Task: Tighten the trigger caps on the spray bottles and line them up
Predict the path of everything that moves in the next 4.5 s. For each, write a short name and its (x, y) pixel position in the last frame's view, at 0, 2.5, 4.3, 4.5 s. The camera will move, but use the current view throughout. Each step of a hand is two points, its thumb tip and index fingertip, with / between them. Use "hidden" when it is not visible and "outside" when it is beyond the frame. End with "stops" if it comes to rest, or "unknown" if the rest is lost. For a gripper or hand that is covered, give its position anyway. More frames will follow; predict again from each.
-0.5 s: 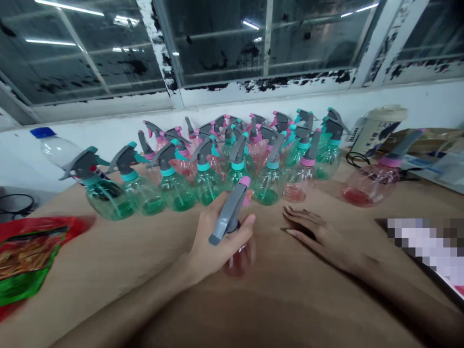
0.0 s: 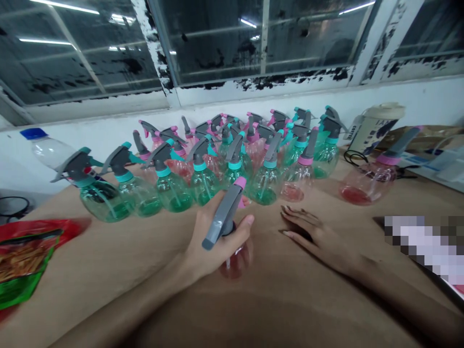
pink spray bottle with grey trigger head: (233, 246) (231, 247) (353, 201) (341, 185)
left hand: (248, 218)/(244, 208) (249, 218)/(247, 203) (272, 247)/(267, 220) (268, 246)/(266, 223)
right hand: (288, 234)/(283, 214) (289, 235)/(281, 213) (346, 213)/(351, 185) (340, 192)/(347, 174)

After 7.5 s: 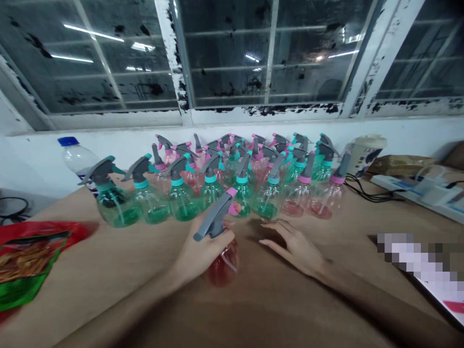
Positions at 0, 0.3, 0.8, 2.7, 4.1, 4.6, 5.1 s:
left hand: (230, 230)/(236, 212) (234, 223)/(233, 221) (238, 221)/(234, 225) (231, 229)/(232, 238) (230, 230)/(236, 229) (233, 228)/(232, 235) (232, 223)/(229, 234)

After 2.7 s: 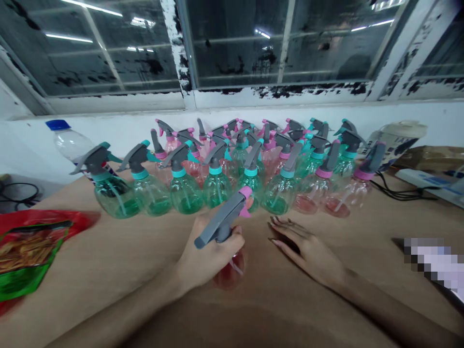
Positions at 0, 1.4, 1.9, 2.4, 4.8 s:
pink spray bottle with grey trigger head: (228, 259) (228, 259) (230, 257) (230, 255) (246, 286)
left hand: (238, 230)/(239, 240) (237, 231)/(243, 230) (240, 229)/(239, 237) (239, 223)/(236, 235) (274, 259)/(258, 209)
right hand: (278, 244)/(270, 224) (279, 243)/(270, 227) (279, 243)/(270, 227) (278, 244)/(270, 225) (219, 302)/(227, 255)

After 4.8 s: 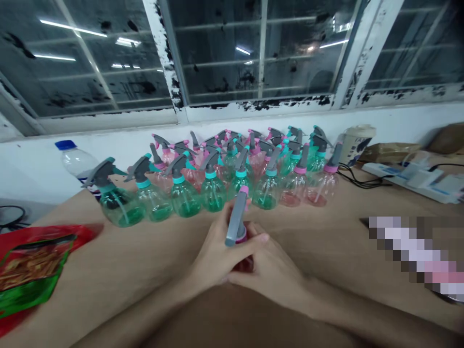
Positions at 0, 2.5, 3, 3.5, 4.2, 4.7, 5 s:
pink spray bottle with grey trigger head: (241, 249) (353, 186) stops
green spray bottle with grey trigger head: (120, 204) (120, 204) (131, 229) (148, 265) (256, 254) (253, 242) (251, 245)
left hand: (262, 234)/(248, 201) (137, 215)/(132, 210) unknown

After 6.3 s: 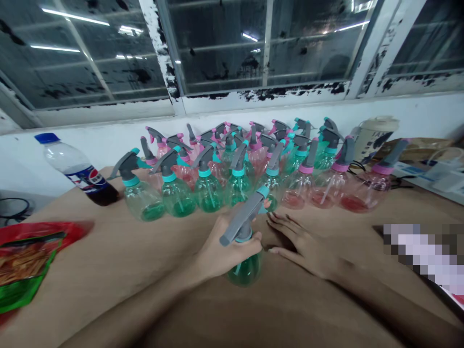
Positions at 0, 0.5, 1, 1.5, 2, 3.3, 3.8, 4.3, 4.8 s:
left hand: (258, 233)/(259, 218) (262, 234)/(265, 211) (262, 231)/(263, 220) (261, 231)/(264, 203) (262, 234)/(269, 213) (258, 236)/(268, 213) (258, 235)/(266, 215) (262, 236)/(262, 219) (272, 230)/(269, 231)

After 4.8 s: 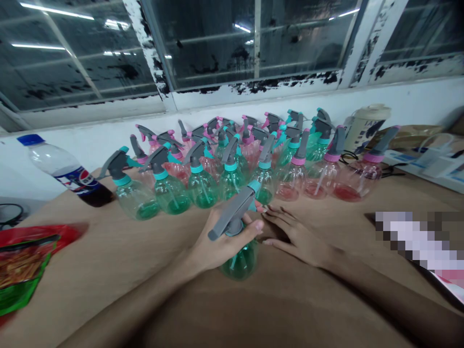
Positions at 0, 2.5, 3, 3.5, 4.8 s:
green spray bottle with grey trigger head: (237, 250) (103, 214) (93, 208) stops
green spray bottle with grey trigger head: (136, 197) (136, 197) (136, 197) (125, 237) (185, 246)
left hand: (261, 222)/(260, 224) (87, 196)/(86, 188) (115, 212)/(105, 200) (127, 234)/(116, 220) (192, 220)/(200, 209)

